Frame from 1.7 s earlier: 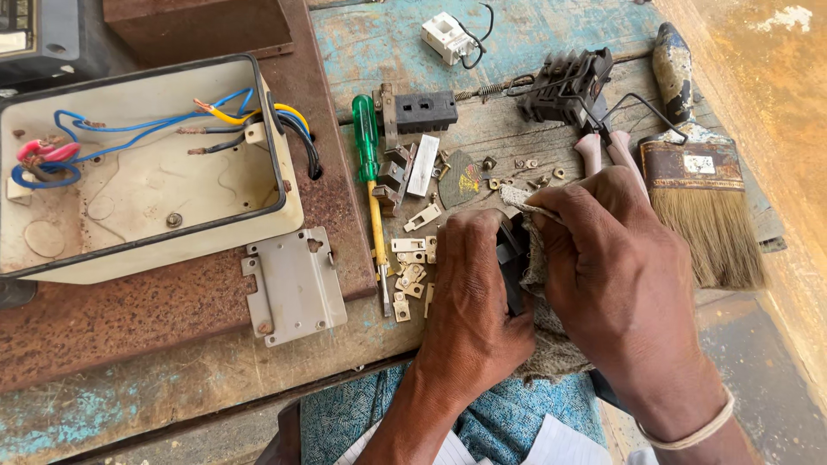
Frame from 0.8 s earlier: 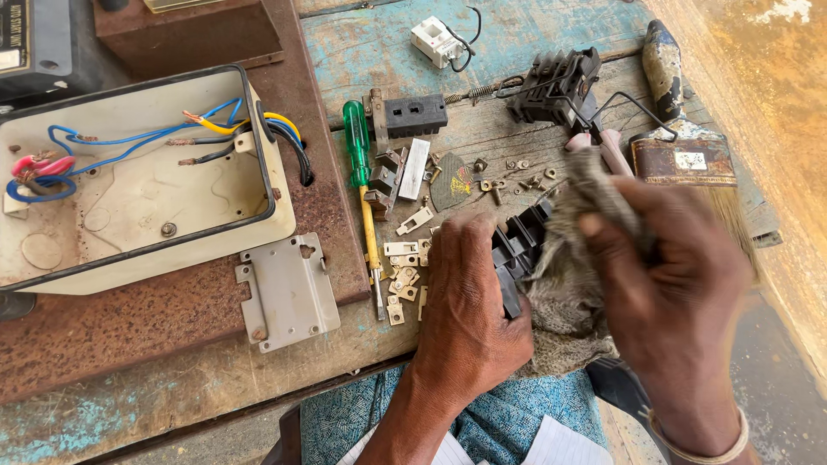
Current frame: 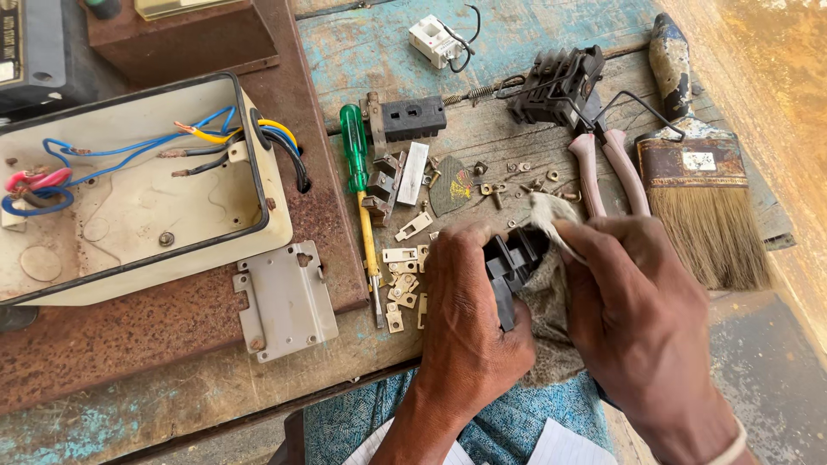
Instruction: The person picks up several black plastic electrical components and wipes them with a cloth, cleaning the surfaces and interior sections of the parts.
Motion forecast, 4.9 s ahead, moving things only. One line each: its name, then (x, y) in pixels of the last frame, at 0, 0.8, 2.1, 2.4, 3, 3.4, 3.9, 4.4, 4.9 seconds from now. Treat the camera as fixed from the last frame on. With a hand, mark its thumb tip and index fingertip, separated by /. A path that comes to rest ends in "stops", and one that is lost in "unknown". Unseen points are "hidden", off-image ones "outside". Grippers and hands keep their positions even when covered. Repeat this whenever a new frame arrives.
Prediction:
black plastic contactor housing: (513, 265) (513, 263) (512, 258) (523, 248) (521, 249) (530, 250) stops
grey cleaning cloth: (549, 297) (563, 303) (561, 302) (556, 305) (557, 306) (556, 324) (548, 334) (541, 309) (553, 328)
left hand: (509, 294)/(492, 227) (511, 298)/(496, 230) (516, 297)/(494, 223) (521, 298)/(494, 221) (521, 297)/(494, 221) (530, 297)/(492, 222) (531, 298)/(495, 223) (553, 297)/(491, 217) (534, 311)/(496, 222)
right hand: (572, 260)/(568, 231) (557, 218)/(552, 203) (578, 262)/(578, 237) (574, 289)/(569, 256) (598, 290)/(589, 253) (571, 312)/(575, 286) (551, 300)/(540, 278) (531, 302)/(531, 279) (548, 301)/(545, 279)

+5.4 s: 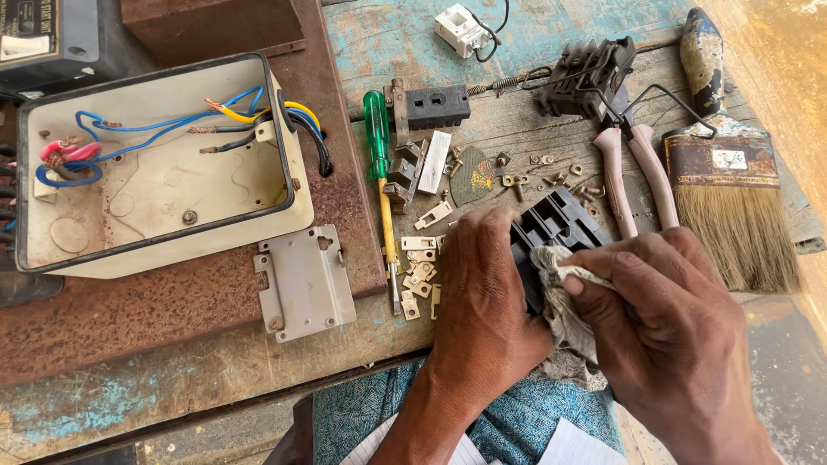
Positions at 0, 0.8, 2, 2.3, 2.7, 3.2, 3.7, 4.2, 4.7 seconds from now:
black plastic contactor housing: (549, 232) (561, 237) (566, 254) (551, 261) (524, 253) (513, 257) (531, 248) (535, 248) (564, 245)
grey cleaning cloth: (566, 316) (542, 306) (624, 346) (597, 355) (603, 348) (596, 348) (585, 337) (581, 348) (585, 325)
left hand: (552, 293)/(513, 209) (552, 294)/(524, 206) (545, 276)/(542, 191) (529, 286)/(543, 204) (522, 278)/(534, 201) (527, 260)/(540, 199) (512, 260)/(515, 195) (513, 258)/(516, 197) (512, 229)/(522, 197)
right hand: (562, 289)/(571, 266) (548, 308)/(551, 285) (692, 300)/(688, 281) (625, 209)/(645, 220) (603, 236)/(606, 245) (577, 259)/(581, 243) (598, 254)/(605, 257) (618, 310)/(635, 294) (653, 250)/(628, 248)

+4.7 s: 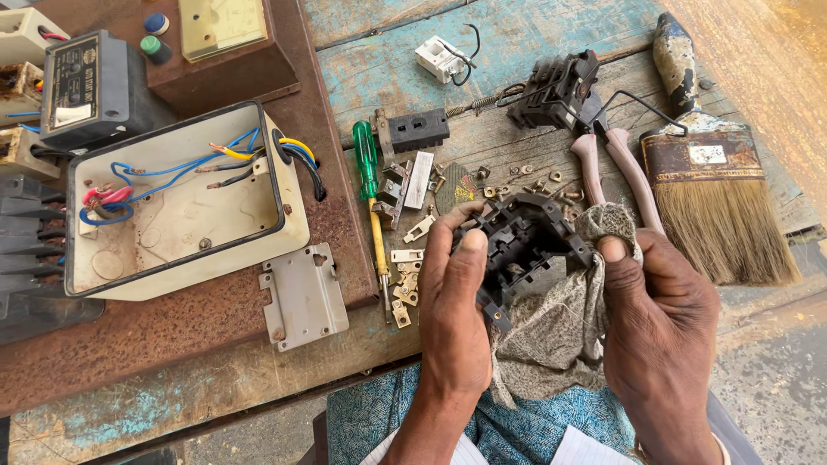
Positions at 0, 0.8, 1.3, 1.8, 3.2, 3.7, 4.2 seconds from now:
grey cleaning cloth: (558, 323) (550, 337) (593, 337) (546, 331) (566, 313) (549, 367) (523, 350)
left hand: (470, 236)/(486, 207) (518, 243)/(507, 217) (525, 252)/(507, 226) (518, 257)/(505, 226) (510, 253)/(502, 225) (507, 255)/(501, 230) (462, 248)/(491, 215)
right hand: (612, 246)/(595, 247) (566, 245)/(591, 249) (643, 252)/(657, 252) (577, 295)/(565, 265) (606, 233)/(619, 248) (576, 295)/(601, 283) (546, 285)/(556, 270)

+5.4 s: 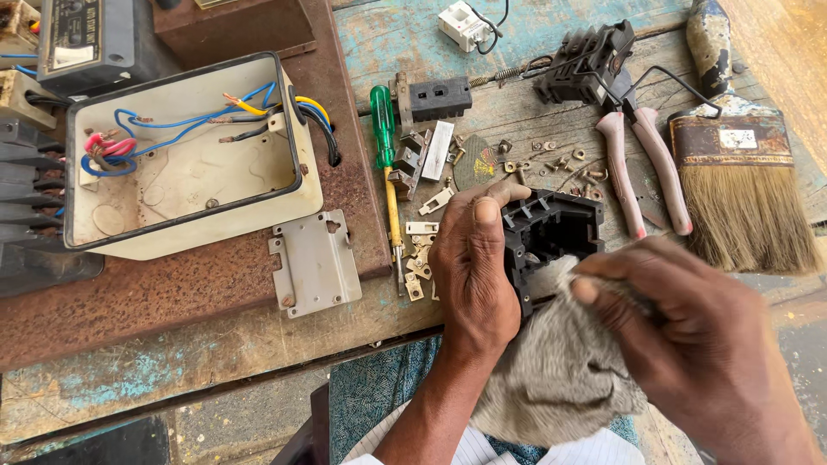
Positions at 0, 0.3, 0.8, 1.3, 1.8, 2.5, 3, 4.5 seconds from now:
black plastic contactor housing: (549, 239) (551, 221) (553, 231) (558, 234) (543, 219) (541, 214) (557, 220) (560, 233)
grey cleaning cloth: (556, 362) (527, 352) (574, 320) (571, 339) (563, 340) (594, 307) (565, 312) (570, 343)
left hand: (480, 207)/(520, 191) (518, 217)/(527, 187) (503, 217)/(520, 192) (510, 207)/(522, 187) (458, 197)/(511, 184) (451, 204)/(511, 191) (467, 205)/(525, 200) (469, 220)/(529, 199)
right hand: (562, 314)/(558, 293) (538, 266)/(536, 233) (638, 263)/(643, 224) (611, 329)/(594, 284) (603, 318)/(604, 294) (617, 294)/(669, 242) (530, 320)/(623, 272) (572, 350)/(630, 274)

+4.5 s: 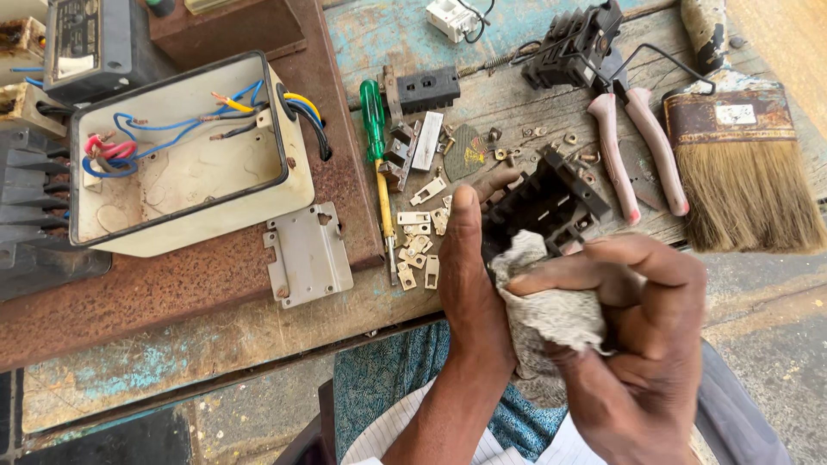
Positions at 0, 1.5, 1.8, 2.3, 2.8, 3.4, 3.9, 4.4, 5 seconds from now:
black plastic contactor housing: (543, 211) (499, 203) (501, 207) (495, 210) (492, 208) (503, 210) (489, 227) (499, 221) (503, 221)
grey cleaning cloth: (549, 316) (524, 266) (574, 265) (559, 271) (551, 272) (571, 271) (536, 264) (555, 275) (557, 274)
left hand: (451, 200)/(514, 180) (429, 205)/(469, 175) (425, 203)/(476, 179) (421, 202)/(474, 180) (423, 193)/(482, 175) (425, 193)/(487, 181) (435, 206)/(483, 187) stops
right hand: (552, 323)/(608, 247) (517, 265)/(524, 238) (601, 198)/(623, 180) (576, 207)/(588, 201) (565, 210)/(579, 187) (614, 199)/(622, 180) (551, 193)/(559, 181) (587, 215)/(615, 222) (578, 222)/(609, 239)

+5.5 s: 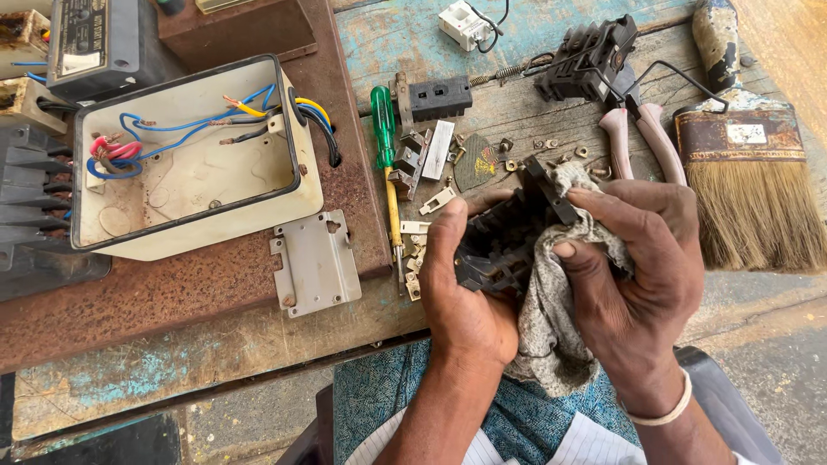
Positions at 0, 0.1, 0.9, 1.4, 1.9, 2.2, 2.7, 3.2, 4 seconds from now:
black plastic contactor housing: (508, 232) (500, 233) (519, 241) (499, 234) (497, 228) (508, 229) (544, 232) (510, 227) (508, 229)
grey cleaning cloth: (553, 297) (555, 298) (566, 290) (554, 317) (555, 323) (550, 300) (567, 308) (539, 287) (525, 326)
left hand: (445, 208)/(496, 196) (439, 209)/(495, 201) (452, 210)/(500, 201) (409, 201)/(491, 200) (406, 200)/(487, 197) (425, 214)/(491, 199) (540, 256)/(513, 194) (434, 211)/(484, 201) (435, 205)/(485, 203)
right hand: (554, 233)/(588, 199) (557, 229)/(587, 182) (605, 213)/(604, 226) (598, 257)/(603, 240) (566, 245)/(581, 224) (568, 238)/(573, 202) (611, 208)/(598, 198) (559, 270)/(591, 223) (547, 244)/(553, 212)

